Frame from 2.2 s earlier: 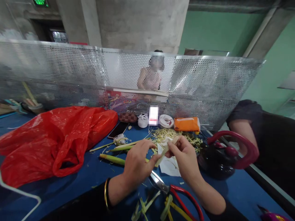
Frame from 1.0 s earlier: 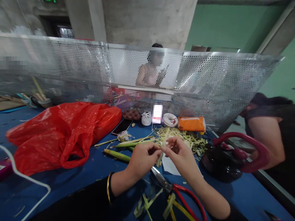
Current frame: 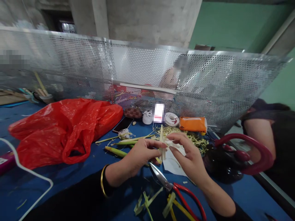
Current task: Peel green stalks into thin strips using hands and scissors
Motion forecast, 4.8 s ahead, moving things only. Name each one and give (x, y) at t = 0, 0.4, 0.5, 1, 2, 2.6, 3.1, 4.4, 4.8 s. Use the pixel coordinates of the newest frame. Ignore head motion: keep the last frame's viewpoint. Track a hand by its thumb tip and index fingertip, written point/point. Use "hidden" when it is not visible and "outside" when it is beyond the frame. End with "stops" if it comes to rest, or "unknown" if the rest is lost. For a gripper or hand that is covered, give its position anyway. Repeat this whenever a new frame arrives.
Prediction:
pale tapered stalk piece: (163, 145) (160, 141) (160, 141) (160, 139) (159, 140) (160, 138) (161, 138) (163, 139) (160, 139)
left hand: (163, 156)/(168, 149) (164, 154)/(167, 144) (164, 154)/(166, 144) (162, 153)/(167, 141) (164, 151)/(165, 142) (163, 152)/(167, 143) (163, 153)/(168, 143) (171, 151)/(162, 151) (166, 148)/(162, 149)
right hand: (171, 147)/(168, 140) (167, 153)/(161, 155) (168, 153)/(162, 155) (167, 148)/(168, 152) (169, 150)/(162, 151) (168, 149)/(165, 153) (167, 149)/(168, 154) (166, 147)/(169, 156) (167, 147)/(167, 146)

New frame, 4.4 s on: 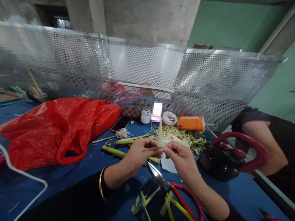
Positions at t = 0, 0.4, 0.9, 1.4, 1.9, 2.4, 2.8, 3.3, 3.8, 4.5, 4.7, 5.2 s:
left hand: (168, 150)/(159, 151) (163, 147)/(160, 148) (163, 147)/(157, 148) (167, 148)/(162, 149) (162, 144)/(158, 151) (163, 145)/(159, 151) (161, 146)/(160, 153) (162, 146)/(160, 151) (161, 146)/(162, 152) (162, 146)/(158, 149) (158, 147)/(159, 147) (157, 148)/(162, 145)
right hand: (164, 147)/(167, 156) (164, 147)/(165, 146) (168, 149)/(160, 149) (167, 147)/(166, 150) (165, 148)/(161, 149) (166, 149)/(161, 149) (168, 150)/(161, 148) (167, 148)/(161, 149) (164, 147)/(165, 150) (164, 149)/(160, 153) (165, 149)/(160, 151) (165, 147)/(164, 151)

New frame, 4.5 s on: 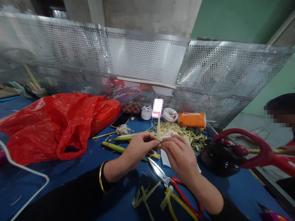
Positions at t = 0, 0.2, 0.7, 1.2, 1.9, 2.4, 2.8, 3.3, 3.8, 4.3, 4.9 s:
pale tapered stalk piece: (159, 134) (159, 135) (163, 136) (161, 134) (161, 133) (164, 134) (161, 133) (160, 134) (161, 134) (166, 135) (162, 134)
right hand: (165, 145)/(161, 149) (165, 145)/(160, 147) (166, 143)/(164, 147) (165, 143)/(165, 147) (164, 143)/(163, 147) (166, 143)/(166, 147) (166, 142)/(161, 143) (166, 143)/(161, 145) (166, 142)/(162, 145) (165, 143)/(166, 146) (165, 143)/(163, 145)

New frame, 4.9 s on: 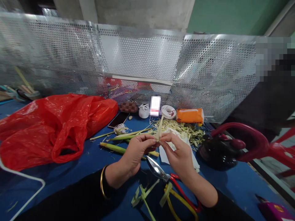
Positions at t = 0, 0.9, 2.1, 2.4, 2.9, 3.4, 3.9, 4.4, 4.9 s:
pale tapered stalk piece: (159, 132) (159, 133) (158, 134) (156, 135) (158, 136) (156, 134) (156, 136) (159, 138) (161, 138)

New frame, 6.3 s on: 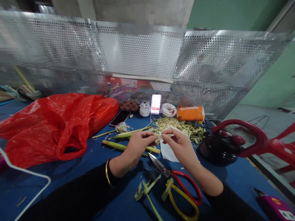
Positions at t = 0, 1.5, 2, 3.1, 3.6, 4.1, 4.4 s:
pale tapered stalk piece: (162, 136) (158, 133) (157, 136) (159, 142) (160, 141) (156, 175) (155, 172)
red and yellow handled scissors: (168, 173) (178, 164) (179, 165) (180, 167) (174, 169) (160, 182) (160, 182)
left hand: (159, 137)/(158, 137) (156, 136)/(153, 136) (156, 140)/(155, 138) (159, 143)/(156, 138) (162, 141)/(159, 139) (157, 173)/(153, 168) (155, 173)/(152, 169)
right hand: (164, 133)/(163, 136) (180, 182)/(177, 157) (178, 181)/(175, 159) (178, 176)/(175, 161) (182, 175)/(178, 164) (168, 173)/(165, 168) (151, 175)/(152, 170)

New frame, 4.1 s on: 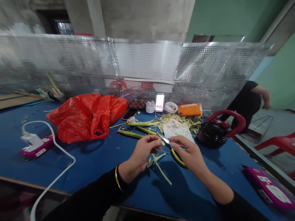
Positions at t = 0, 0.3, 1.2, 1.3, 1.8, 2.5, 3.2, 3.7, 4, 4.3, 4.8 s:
thin folded green strip: (157, 163) (157, 163) (158, 167) (159, 163) (161, 155) (162, 156) (162, 155) (164, 151) (165, 145) stops
left hand: (163, 141)/(160, 140) (161, 142)/(159, 142) (155, 146)/(157, 152) (157, 142)/(157, 148) (162, 142)/(163, 143) (163, 146)/(165, 144) (163, 144)/(163, 143) (164, 145)/(163, 144) (165, 147)/(164, 146) (166, 148)/(166, 146) (168, 147)/(165, 147)
right hand: (170, 143)/(168, 142) (159, 144)/(159, 143) (161, 161)/(161, 163) (162, 156)/(162, 158) (165, 147)/(165, 149) (166, 146)/(166, 149) (166, 147)/(162, 146) (165, 148)/(162, 150) (165, 146)/(166, 146) (166, 145)/(169, 150) (166, 144)/(170, 150)

